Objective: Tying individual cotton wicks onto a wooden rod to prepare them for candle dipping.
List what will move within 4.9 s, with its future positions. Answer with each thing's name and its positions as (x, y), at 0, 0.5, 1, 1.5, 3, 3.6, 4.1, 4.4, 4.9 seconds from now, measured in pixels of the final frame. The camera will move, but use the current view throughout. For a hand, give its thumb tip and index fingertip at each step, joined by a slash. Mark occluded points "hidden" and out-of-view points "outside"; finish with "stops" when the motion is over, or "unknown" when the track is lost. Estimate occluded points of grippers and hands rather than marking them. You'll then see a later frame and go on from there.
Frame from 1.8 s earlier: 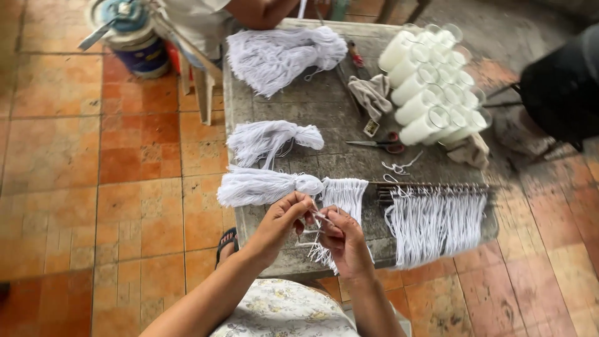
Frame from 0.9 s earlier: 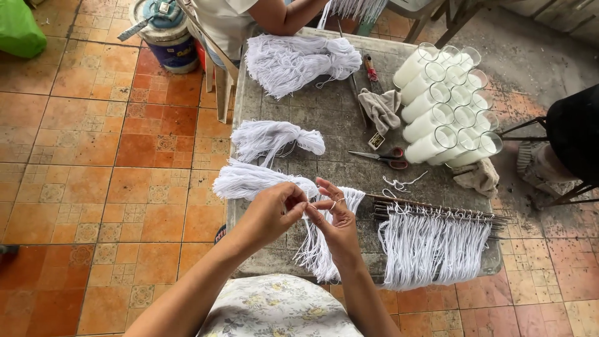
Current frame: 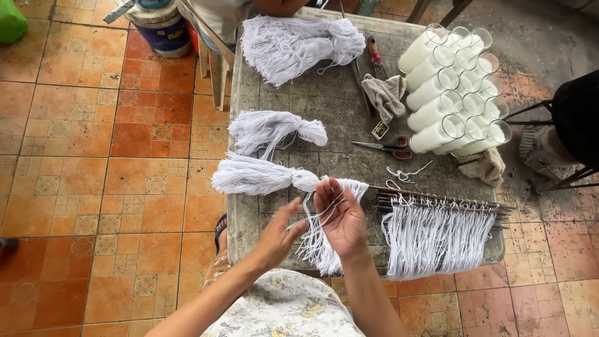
white cotton wick: (328, 209) (315, 206) (309, 204) (355, 273) hidden hidden hidden hidden hidden
white cotton wick: hidden hidden hidden (357, 241) (266, 221) (311, 216) (330, 200) (309, 199) (303, 213)
left hand: (309, 219)/(301, 201) (284, 202)/(286, 198) (297, 180)/(302, 179) (285, 177)/(294, 173) (256, 221)/(252, 220) (299, 217)/(305, 227) (291, 199)/(293, 200) (304, 196)/(302, 194) (311, 208)/(309, 208)
right hand: (347, 190)/(332, 181) (333, 185)/(336, 185) (311, 183)/(314, 186) (406, 289)/(398, 295) (266, 226)/(272, 219) (316, 190)/(317, 194) (373, 204)/(378, 195) (311, 199)/(312, 197) (309, 218)/(307, 213)

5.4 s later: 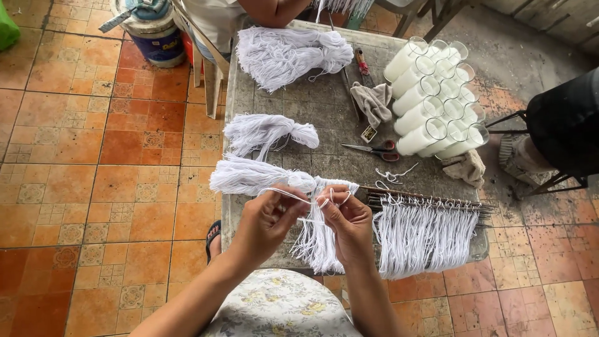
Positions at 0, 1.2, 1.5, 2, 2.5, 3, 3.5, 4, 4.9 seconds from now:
white cotton wick: (305, 199) (310, 211) (313, 206) (313, 209) (310, 213) (312, 214) (307, 216) (305, 209) (310, 211)
left hand: (307, 208)/(308, 202) (306, 205)/(305, 207) (310, 206)/(315, 206) (315, 214)/(310, 211) (306, 215)/(310, 212) (306, 213)/(303, 216) (303, 210)/(303, 207) (296, 202)/(292, 191) (298, 216)/(302, 209)
right hand: (321, 203)/(320, 202) (317, 212)/(312, 213) (319, 205)/(317, 210) (320, 207)/(317, 211) (320, 209)/(314, 211) (319, 211)/(314, 216) (313, 212)/(310, 215) (308, 217)/(303, 216) (309, 216)/(306, 213)

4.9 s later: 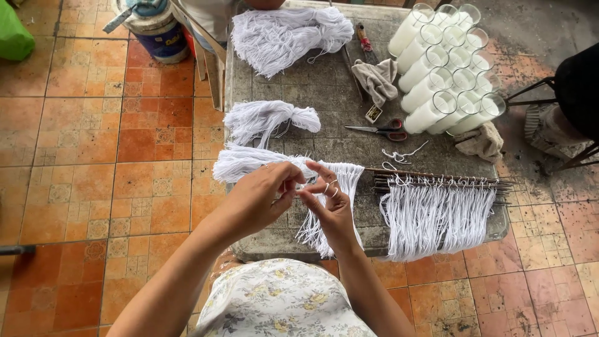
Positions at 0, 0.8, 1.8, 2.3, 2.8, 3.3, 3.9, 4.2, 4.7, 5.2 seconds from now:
white cotton wick: (303, 190) (284, 237) hidden hidden hidden hidden hidden hidden hidden hidden
white cotton wick: hidden hidden hidden (307, 192) (310, 186) (283, 211) (254, 215) (254, 202) (260, 195) (258, 198)
left hand: (291, 195)/(295, 188) (262, 255)/(269, 257) (292, 173)/(295, 168) (287, 173)/(292, 172) (297, 192)/(310, 191) (242, 205)/(242, 199) (242, 220)/(238, 218) (250, 201)/(247, 200) (258, 187)/(258, 184) (251, 181)/(258, 189)
right hand: (302, 195)/(299, 192) (305, 215)/(283, 201) (304, 187)/(309, 175) (318, 201)/(322, 206) (316, 179)/(324, 180) (330, 208)/(335, 203) (261, 229)/(262, 212) (248, 208)/(250, 207) (256, 200)/(258, 201) (256, 202)/(257, 202)

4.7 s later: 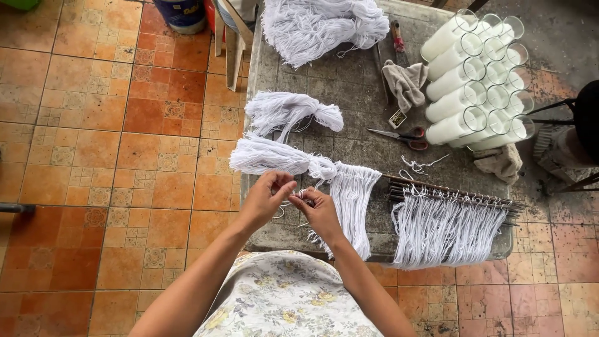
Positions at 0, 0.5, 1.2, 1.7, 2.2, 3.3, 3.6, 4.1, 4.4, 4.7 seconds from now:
white cotton wick: (294, 194) (292, 197) (302, 197) (311, 182) (312, 175) (324, 189) (321, 182) (318, 189) (318, 186) (313, 190)
left hand: (295, 186)/(293, 182) (288, 179)/(292, 188) (298, 187)/(299, 184) (268, 178)/(265, 179) (305, 176)/(299, 178) (318, 190)/(316, 189) (313, 180)/(317, 178) (309, 183)/(308, 187) (313, 190)/(311, 191) (307, 183)/(305, 185)
right hand: (290, 199)/(291, 200) (290, 201)/(289, 200) (292, 198)/(294, 199) (355, 186)/(356, 192) (311, 174)/(312, 171) (316, 191)/(320, 187) (326, 188)/(325, 187) (325, 184)/(319, 191) (321, 185)/(319, 193) (326, 193)/(318, 193)

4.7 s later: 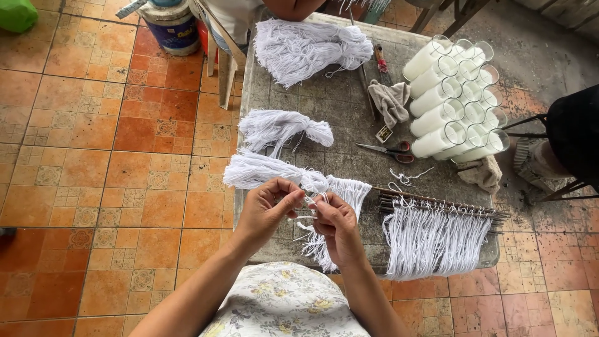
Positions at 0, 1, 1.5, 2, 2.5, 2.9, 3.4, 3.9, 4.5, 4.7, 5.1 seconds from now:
white cotton wick: (308, 200) (306, 187) (323, 188) (327, 209) hidden hidden hidden hidden hidden hidden hidden
white cotton wick: hidden hidden hidden hidden hidden (318, 178) (321, 185) (337, 187) (286, 220) (278, 220) (270, 212)
left hand: (303, 193)/(300, 196) (293, 192)/(290, 192) (316, 203)/(318, 202) (259, 219)/(256, 221) (308, 177)/(308, 177) (312, 177)/(313, 176) (299, 178)/(305, 177) (330, 192)/(345, 186) (241, 218)/(243, 213) (250, 222)/(244, 218) (263, 215)/(259, 212)
right hand: (320, 203)/(313, 204) (307, 194)/(307, 193) (343, 176)/(326, 164) (386, 185)/(377, 191) (325, 186)/(323, 181) (318, 181)/(321, 180) (326, 193)/(332, 194) (338, 190)/(342, 187) (335, 213)/(339, 212) (297, 222)/(301, 216) (266, 220)/(267, 213)

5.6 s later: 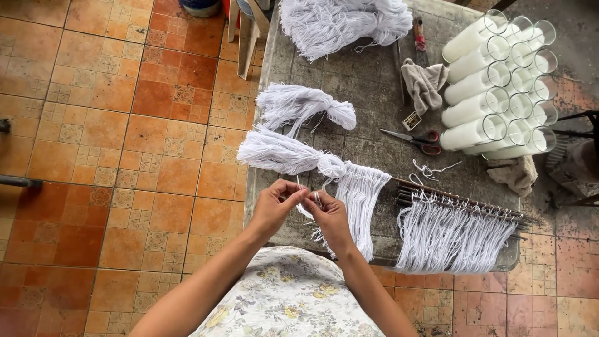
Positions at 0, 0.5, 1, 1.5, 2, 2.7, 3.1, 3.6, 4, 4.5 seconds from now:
white cotton wick: (303, 191) (308, 198) (311, 198) (325, 197) (324, 184) (304, 177) (298, 191) (321, 194) (330, 186) (324, 188)
left hand: (308, 192)/(306, 193) (309, 204)/(310, 201) (311, 208)/(312, 205) (302, 208)/(304, 207) (269, 185)/(266, 183) (292, 192)/(295, 192) (303, 187)/(304, 185) (323, 216)/(311, 203) (322, 184)/(327, 184) (323, 186)/(318, 189)
right hand: (299, 199)/(298, 199) (306, 197)/(308, 196) (334, 184)/(317, 190) (350, 179)/(351, 182) (381, 182)/(382, 186) (302, 178)/(302, 172) (312, 198)/(311, 194) (327, 185)/(330, 182) (332, 189)/(331, 189) (333, 181)/(328, 190)

